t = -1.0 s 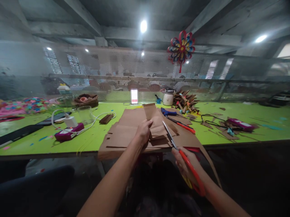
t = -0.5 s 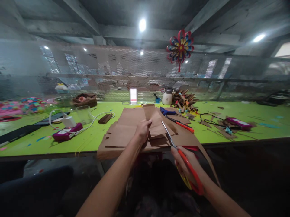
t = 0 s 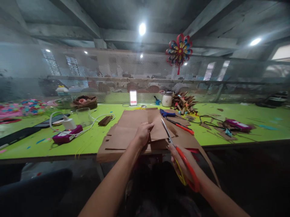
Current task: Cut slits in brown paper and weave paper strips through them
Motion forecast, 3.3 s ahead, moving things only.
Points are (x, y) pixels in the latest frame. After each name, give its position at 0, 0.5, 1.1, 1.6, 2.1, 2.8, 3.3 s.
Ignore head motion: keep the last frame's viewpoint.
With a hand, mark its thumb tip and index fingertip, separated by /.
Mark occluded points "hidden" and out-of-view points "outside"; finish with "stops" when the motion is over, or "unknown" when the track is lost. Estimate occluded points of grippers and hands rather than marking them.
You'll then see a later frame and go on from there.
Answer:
large scissors with red and yellow handles: (177, 154) (177, 154) (176, 151) (176, 149) stops
left hand: (156, 125)/(153, 126) (155, 125)/(152, 127) (156, 126)/(150, 129) (156, 128)/(152, 130) (157, 129)/(155, 130) (157, 131)/(153, 133) (156, 132)/(152, 132)
right hand: (169, 146)/(171, 155) (168, 145)/(172, 156) (167, 142)/(171, 152) (167, 141)/(170, 151) (167, 141)/(169, 150) stops

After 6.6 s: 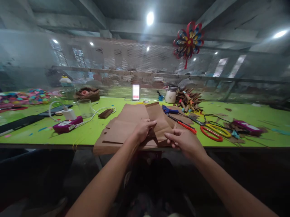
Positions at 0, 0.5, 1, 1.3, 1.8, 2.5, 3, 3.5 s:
small folded brown paper piece: (160, 124) (160, 123) (159, 124) (158, 122) (163, 126) (206, 204) (198, 178) (151, 125)
left hand: (159, 123)/(159, 124) (157, 123)/(154, 125) (158, 125)/(156, 126) (157, 123)/(154, 127) (158, 121)/(158, 128) (164, 140)/(169, 137) (160, 144)/(169, 137) (163, 147)/(161, 145)
right hand: (164, 135)/(169, 141) (179, 149)/(193, 157) (172, 134)/(164, 122) (169, 131)/(160, 128) (173, 136)/(170, 135) (216, 216)/(211, 215) (219, 191)/(211, 185) (156, 127)/(154, 127)

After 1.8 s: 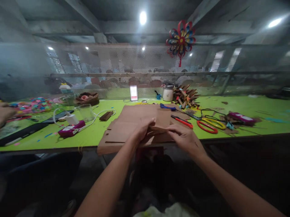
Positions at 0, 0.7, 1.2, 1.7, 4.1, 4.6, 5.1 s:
small folded brown paper piece: (161, 124) (205, 192) (192, 166) (150, 124) hidden (259, 177) (244, 164)
large brown paper sheet with trailing strip: (129, 124) (129, 124) (129, 124) (129, 124) (129, 124) (149, 119) (149, 112)
left hand: (156, 119)/(157, 125) (163, 137)/(167, 133) (159, 140)/(167, 133) (161, 143)/(160, 141) (159, 139)/(161, 139) (161, 136)/(162, 135) (154, 119)/(153, 118)
right hand: (170, 131)/(167, 131) (214, 201)/(210, 202) (211, 176)/(203, 171) (154, 125)/(152, 124) unknown

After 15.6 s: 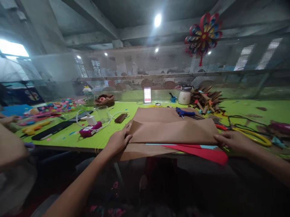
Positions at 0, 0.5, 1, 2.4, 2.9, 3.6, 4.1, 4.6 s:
left hand: (131, 136)/(128, 138) (131, 132)/(129, 132) (131, 133)/(128, 136) (131, 130)/(128, 133) (131, 132)/(128, 133) (139, 132)/(143, 129) (161, 136)/(152, 137) (171, 134)/(166, 129)
right hand: (214, 136)/(222, 145) (213, 135)/(218, 141) (213, 138)/(219, 144) (211, 134)/(215, 139) (212, 136)/(215, 140) (209, 136)/(211, 141) (211, 136)/(212, 140) (212, 134)/(214, 139)

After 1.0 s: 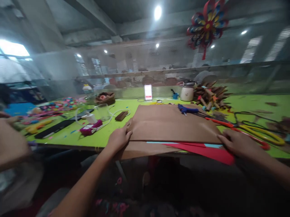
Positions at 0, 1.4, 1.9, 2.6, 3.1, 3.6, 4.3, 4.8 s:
large brown paper sheet with trailing strip: (173, 130) (167, 129) (167, 129) (171, 130) (169, 126) (167, 126) (165, 126) (168, 128)
left hand: (130, 132)/(127, 135) (130, 129)/(127, 131) (130, 130)/(128, 132) (138, 131)/(142, 127) (162, 134)/(152, 135) (171, 132)/(167, 127) (170, 133)/(168, 126) (176, 139)/(176, 133)
right hand: (216, 136)/(222, 141) (214, 132)/(218, 137) (214, 133)/(218, 138) (211, 134)/(213, 138) (214, 133)/(215, 137) (215, 131)/(216, 137) (213, 130)/(216, 135) (214, 131)/(219, 133)

